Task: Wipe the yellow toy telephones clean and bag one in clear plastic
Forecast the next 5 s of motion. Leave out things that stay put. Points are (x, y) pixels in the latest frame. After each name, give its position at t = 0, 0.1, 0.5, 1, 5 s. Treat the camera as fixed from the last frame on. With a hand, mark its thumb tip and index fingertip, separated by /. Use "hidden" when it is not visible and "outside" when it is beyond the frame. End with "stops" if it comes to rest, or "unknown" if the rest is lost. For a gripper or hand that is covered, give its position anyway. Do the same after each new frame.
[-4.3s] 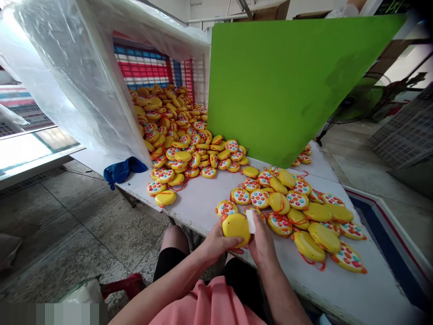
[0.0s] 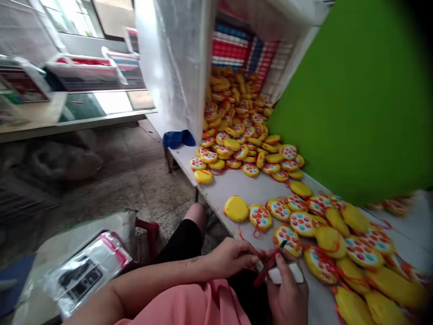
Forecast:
yellow toy telephone: (236, 209) (236, 209) (241, 215) (234, 237) hidden
red utility knife: hidden (279, 271) (274, 263) (257, 243) hidden
small white sponge: hidden (296, 279) (286, 262) (262, 245) hidden
left hand: (260, 258)/(259, 260) (249, 233)/(250, 231) (245, 227)/(242, 201) (238, 240)/(234, 220) unknown

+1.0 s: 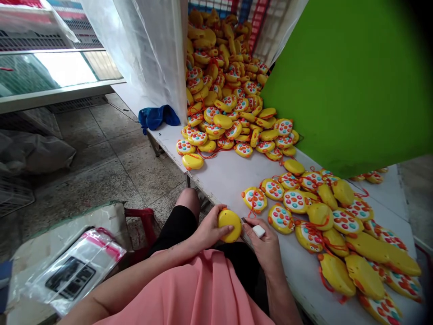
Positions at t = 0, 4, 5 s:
yellow toy telephone: (229, 225) hidden (205, 195)
red utility knife: (252, 226) hidden (223, 172)
small white sponge: (258, 231) hidden (240, 190)

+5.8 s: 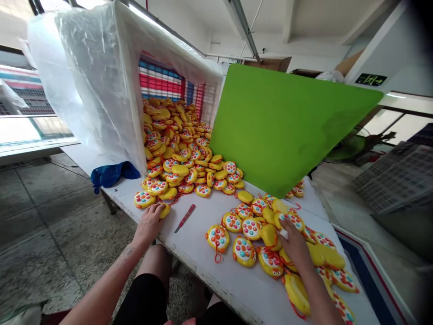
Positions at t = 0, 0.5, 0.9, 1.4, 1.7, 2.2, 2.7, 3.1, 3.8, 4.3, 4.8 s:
yellow toy telephone: (287, 222) (287, 233) stops
yellow toy telephone: (162, 211) (198, 230) (199, 234) (192, 236) stops
yellow toy telephone: (280, 208) (280, 208) (279, 207) (235, 223) (235, 234) (208, 254) (190, 292) (190, 280) (202, 270) stops
red utility knife: (185, 218) (185, 218) (185, 218) (185, 218) (185, 218) (185, 218) (183, 222) (200, 211) (214, 263) stops
small white sponge: (283, 233) (277, 236) (269, 238) (256, 244) (253, 255) (246, 266) (186, 216) (209, 213) (218, 272) stops
left hand: (162, 216)/(166, 206) (192, 238)/(203, 227) (199, 249)/(205, 233) (239, 239)/(226, 221) (210, 221)/(214, 238) (206, 256)/(204, 245) (191, 288)/(192, 276) (192, 277)/(189, 266) (207, 277)/(203, 255) (211, 277)/(204, 257) (212, 278)/(204, 257)
right hand: (280, 231)/(280, 220) (284, 204)/(287, 200) (282, 200)/(285, 194) (242, 234)/(250, 217) (245, 241)/(248, 228) (230, 257)/(229, 248) (187, 222)/(183, 219) (199, 216)/(197, 208) (215, 264)/(206, 259) (222, 270)/(207, 260) (219, 267)/(208, 261)

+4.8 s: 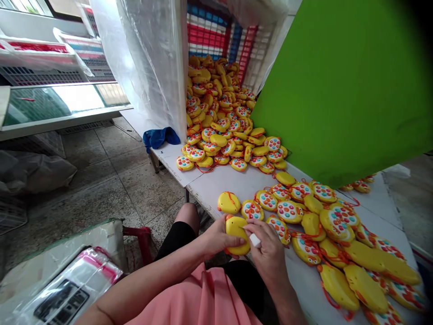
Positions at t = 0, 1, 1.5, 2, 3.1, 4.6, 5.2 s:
yellow toy telephone: (237, 235) (238, 241) (237, 240) (237, 241) (240, 246) stops
red utility knife: (250, 231) (252, 236) (252, 236) (253, 237) (254, 240) (254, 245) (255, 244)
small white sponge: (254, 240) (256, 244) (255, 244) (256, 247) (254, 249) stops
left hand: (250, 242)/(240, 223) (250, 248)/(238, 229) (251, 248)/(238, 229) (251, 249)/(238, 230) (251, 252)/(243, 235) stops
right hand: (254, 234)/(244, 227) (252, 236)/(243, 232) (256, 239)/(244, 231) (257, 242)/(244, 234) (250, 243)/(247, 240) stops

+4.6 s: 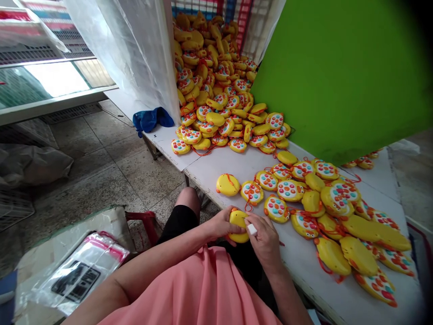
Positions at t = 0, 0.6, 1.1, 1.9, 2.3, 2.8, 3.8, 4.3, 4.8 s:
yellow toy telephone: (239, 226) (240, 226) (240, 226) (255, 218) (289, 176) stops
yellow toy telephone: hidden hidden hidden hidden hidden hidden (229, 178) (229, 184) (223, 190)
red utility knife: (254, 224) (254, 223) (286, 231) (307, 243) stops
small white sponge: (252, 229) (253, 229) (285, 238) (274, 229) (278, 222) (262, 210) (237, 192) (239, 196) (259, 200)
left hand: (250, 232)/(243, 216) (250, 233)/(243, 216) (237, 202)/(239, 214) (244, 201)/(248, 205) unknown
right hand: (252, 225)/(245, 219) (250, 224)/(245, 220) (275, 228)/(280, 218) (262, 222)/(265, 204) (266, 212)/(270, 201) unknown

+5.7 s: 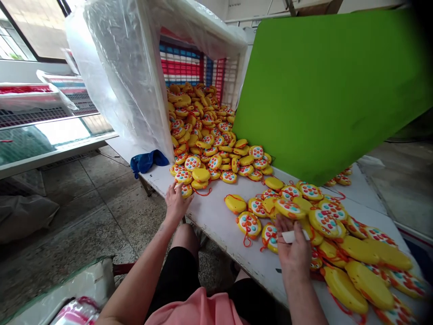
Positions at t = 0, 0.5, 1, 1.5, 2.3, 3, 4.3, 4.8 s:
yellow toy telephone: (183, 190) (192, 200) (224, 228) (224, 229) (224, 235) (222, 235) (207, 242) (201, 242)
small white sponge: (291, 237) (245, 241) (242, 235) (242, 237) (240, 240) (240, 238) (233, 244) (232, 245)
left hand: (193, 196)/(185, 184) (193, 208)/(190, 201) (220, 223)/(220, 212) (227, 239)/(216, 207) (223, 229)/(225, 214) (226, 250)/(219, 210) (212, 216)/(214, 226) (210, 220)/(215, 217)
right hand: (289, 221)/(289, 217) (236, 235)/(235, 228) (235, 227)/(239, 214) (233, 232)/(235, 220) (228, 235)/(232, 221) (231, 233)/(231, 220) (222, 242)/(222, 224) (220, 243)/(220, 226)

